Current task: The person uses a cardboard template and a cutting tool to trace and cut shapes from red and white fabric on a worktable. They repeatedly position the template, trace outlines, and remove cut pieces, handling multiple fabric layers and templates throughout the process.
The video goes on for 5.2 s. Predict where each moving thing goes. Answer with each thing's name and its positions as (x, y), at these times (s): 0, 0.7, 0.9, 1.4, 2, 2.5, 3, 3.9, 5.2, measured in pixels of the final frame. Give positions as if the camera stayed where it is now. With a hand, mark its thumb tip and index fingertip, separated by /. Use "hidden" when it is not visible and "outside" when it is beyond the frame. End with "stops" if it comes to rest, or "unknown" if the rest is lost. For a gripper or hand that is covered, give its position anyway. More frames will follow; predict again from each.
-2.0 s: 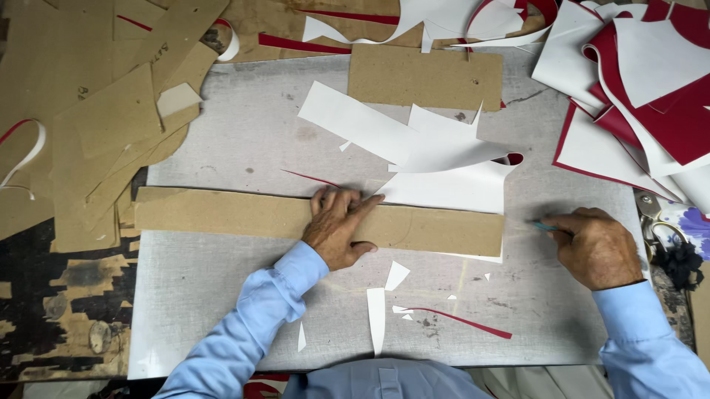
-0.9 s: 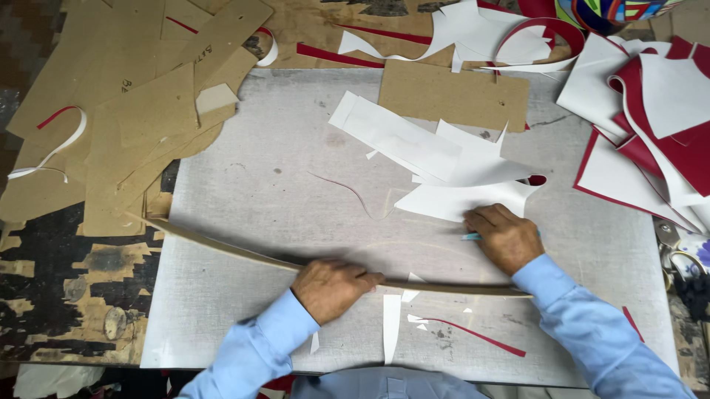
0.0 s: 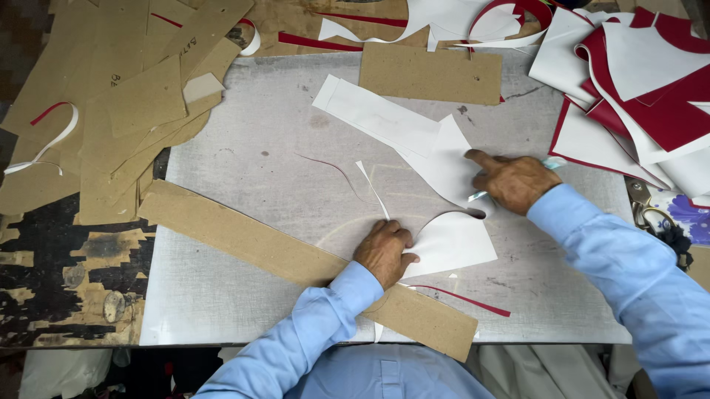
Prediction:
long cardboard strip template: (305, 266) (305, 266) (305, 266) (305, 266) (291, 274) (237, 254) (216, 254) (236, 224) (259, 207)
teal cutting knife: (516, 180) (455, 174) (556, 199) (489, 300) (456, 335) (432, 253) (467, 215) (509, 239) (440, 261)
irregular white fabric offcut: (455, 205) (379, 241) (421, 207) (437, 216) (410, 214) (410, 214) (413, 212) (451, 201) (451, 201)
left hand: (417, 261)/(409, 247) (329, 324)/(335, 287) (306, 232)/(302, 217) (326, 231)/(320, 193) (308, 309)/(320, 263) (237, 251)/(242, 241) (207, 235)/(216, 236) (232, 207)/(246, 205) (338, 258)/(342, 222)
right hand: (504, 183)/(474, 183) (440, 190)/(454, 176) (524, 189)/(525, 190) (460, 325)/(473, 285) (438, 352)/(452, 325) (405, 257)/(405, 245) (456, 219)/(476, 201) (474, 233)/(490, 218) (423, 262)/(436, 243)

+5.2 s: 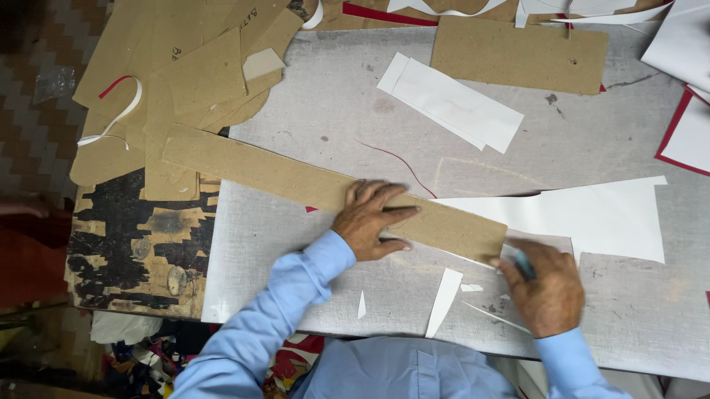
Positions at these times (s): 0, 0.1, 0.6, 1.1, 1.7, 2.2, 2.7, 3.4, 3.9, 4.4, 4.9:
long cardboard strip template: (333, 194) (333, 192) (330, 188) (332, 190) (260, 234) (260, 234) (260, 234) (260, 234) (268, 238) (274, 238) (528, 266)
teal cutting knife: (524, 264) (535, 243) (430, 195) (585, 256) (386, 235) (393, 254) (382, 294) (660, 204) (507, 282) (433, 287) (603, 327)
irregular white fabric offcut: (555, 213) (555, 213) (555, 213) (555, 213) (555, 213) (555, 213) (555, 213) (570, 208) (528, 225) stops
white fabric strip with clipped corners: hidden hidden hidden hidden (450, 222) (437, 219) (399, 238) (445, 85) stops
left hand: (408, 250)/(414, 213) (412, 249)/(416, 221) (413, 242)/(411, 220) (398, 237)/(418, 202) (358, 226)/(361, 223) (369, 218)/(381, 193) (357, 218)/(378, 191) (459, 211)/(449, 197) (324, 283)/(349, 224) (320, 275)/(322, 247) (487, 281)/(496, 240)
right hand: (502, 263)/(519, 244) (510, 248)/(518, 226) (438, 199)/(426, 191) (592, 267)/(592, 255) (383, 221)/(393, 200) (386, 256)/(381, 238) (403, 289)/(394, 277) (614, 206)/(663, 201) (474, 282)/(481, 267) (417, 302)/(425, 293) (595, 288)/(592, 302)

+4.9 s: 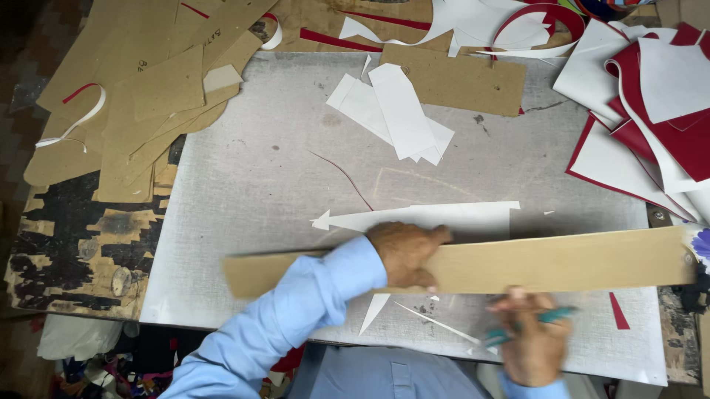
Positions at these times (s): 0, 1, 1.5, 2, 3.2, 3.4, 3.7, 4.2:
long cardboard strip template: (460, 266) (527, 235) (521, 232) (498, 231) (474, 215) (493, 217) (487, 213) (522, 220)
teal cutting knife: (530, 325) (568, 289) (563, 292) (594, 332) (362, 195) (424, 194) (507, 199) (389, 235)
irregular white fabric offcut: (444, 218) (407, 260) (410, 259) (402, 257) (376, 245) (389, 242) (403, 259) (403, 259)
left hand: (431, 283)/(441, 245) (360, 263)/(362, 237) (369, 252)/(370, 237) (366, 253)/(371, 242) (405, 272)/(391, 238) (397, 267)/(390, 238) (383, 214)/(398, 214) (388, 218)/(424, 211)
right hand: (524, 289)/(523, 303) (598, 240)/(599, 240) (563, 238)/(569, 240) (591, 283)/(577, 291) (371, 202)/(362, 197) (434, 203)/(423, 196) (512, 209)/(498, 198) (402, 245)/(389, 237)

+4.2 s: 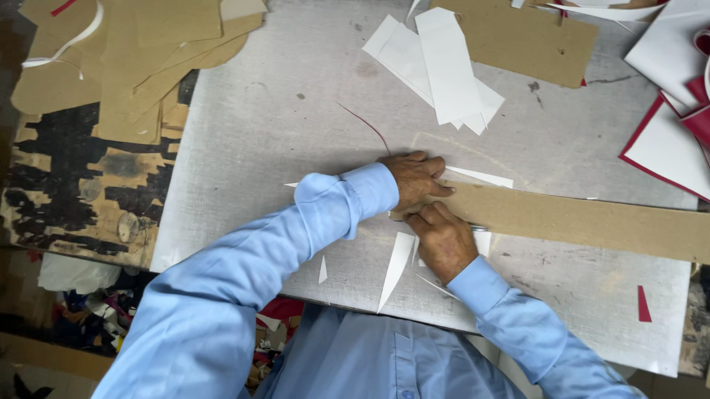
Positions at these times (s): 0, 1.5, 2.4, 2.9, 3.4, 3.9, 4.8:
long cardboard strip template: (577, 224) (556, 307) (556, 307) (556, 307) (556, 306) (648, 183) (668, 213)
teal cutting knife: (413, 219) (491, 186) (465, 237) (562, 313) (521, 269) (682, 192) (578, 260)
triangular white fabric scrap: hidden (356, 209) (448, 219) (527, 315) (480, 318) (480, 318) hidden
left hand: (413, 201)/(453, 197) (345, 221)/(336, 196) (446, 224)/(468, 197) (376, 312)/(385, 285) (382, 318)/(389, 296) (372, 170)/(373, 176) (451, 319)/(475, 297)
right hand: (426, 231)/(413, 221) (471, 209)/(485, 169) (461, 240)/(462, 224) (542, 323)/(530, 304) (503, 291)/(514, 255) (672, 191)/(684, 166) (549, 267)/(576, 242)

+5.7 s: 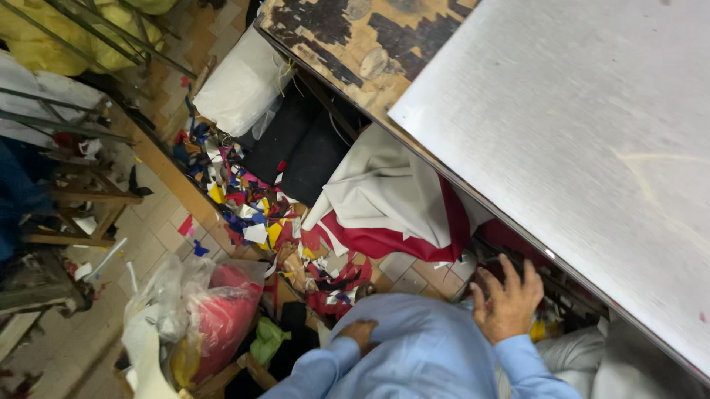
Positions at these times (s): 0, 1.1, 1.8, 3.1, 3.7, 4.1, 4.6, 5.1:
large white and red fabric sheet: (388, 199) (340, 251) outside outside outside outside outside outside
left hand: (386, 345)/(382, 319) (286, 335)/(273, 324) (477, 376)/(492, 359) (675, 133)/(663, 100) (659, 96)/(654, 23) (652, 52)/(643, 61) (620, 90)/(602, 86) (603, 82)/(593, 86)
right hand: (475, 287)/(484, 272) (372, 350)/(367, 347) outside outside outside outside outside outside

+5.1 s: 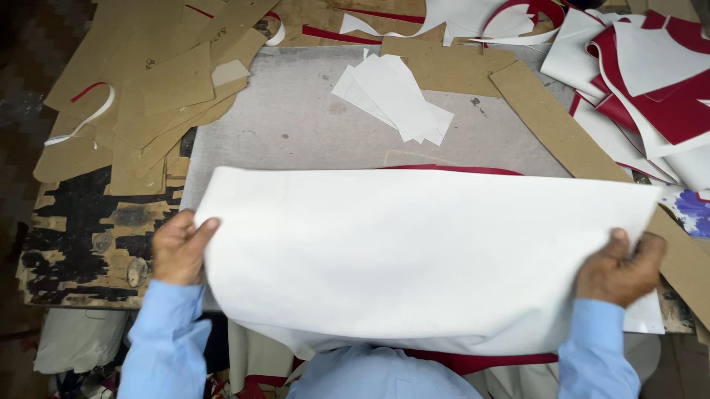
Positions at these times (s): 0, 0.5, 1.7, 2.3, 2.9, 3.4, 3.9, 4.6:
large white and red fabric sheet: (410, 255) (385, 302) (341, 260) (346, 261) (328, 264) (320, 243) (325, 250) (329, 269)
rectangular cardboard template: (445, 67) (445, 67) (445, 67) (445, 67) (445, 67) (445, 67) (427, 63) (419, 226)
left hand: (213, 225)/(213, 228) (115, 312)/(121, 307) (174, 216)/(167, 211) (180, 218)/(171, 217) (392, 250)/(368, 199) (383, 245)/(363, 197) (383, 244)/(362, 197) (368, 280)/(346, 190)
right hand: (614, 237)/(619, 236) (629, 327)/(635, 327) (516, 215)/(523, 218) (515, 223)/(521, 227) (496, 234)/(491, 218) (456, 107)/(464, 55) (458, 62)/(464, 29) (474, 260)/(458, 241)

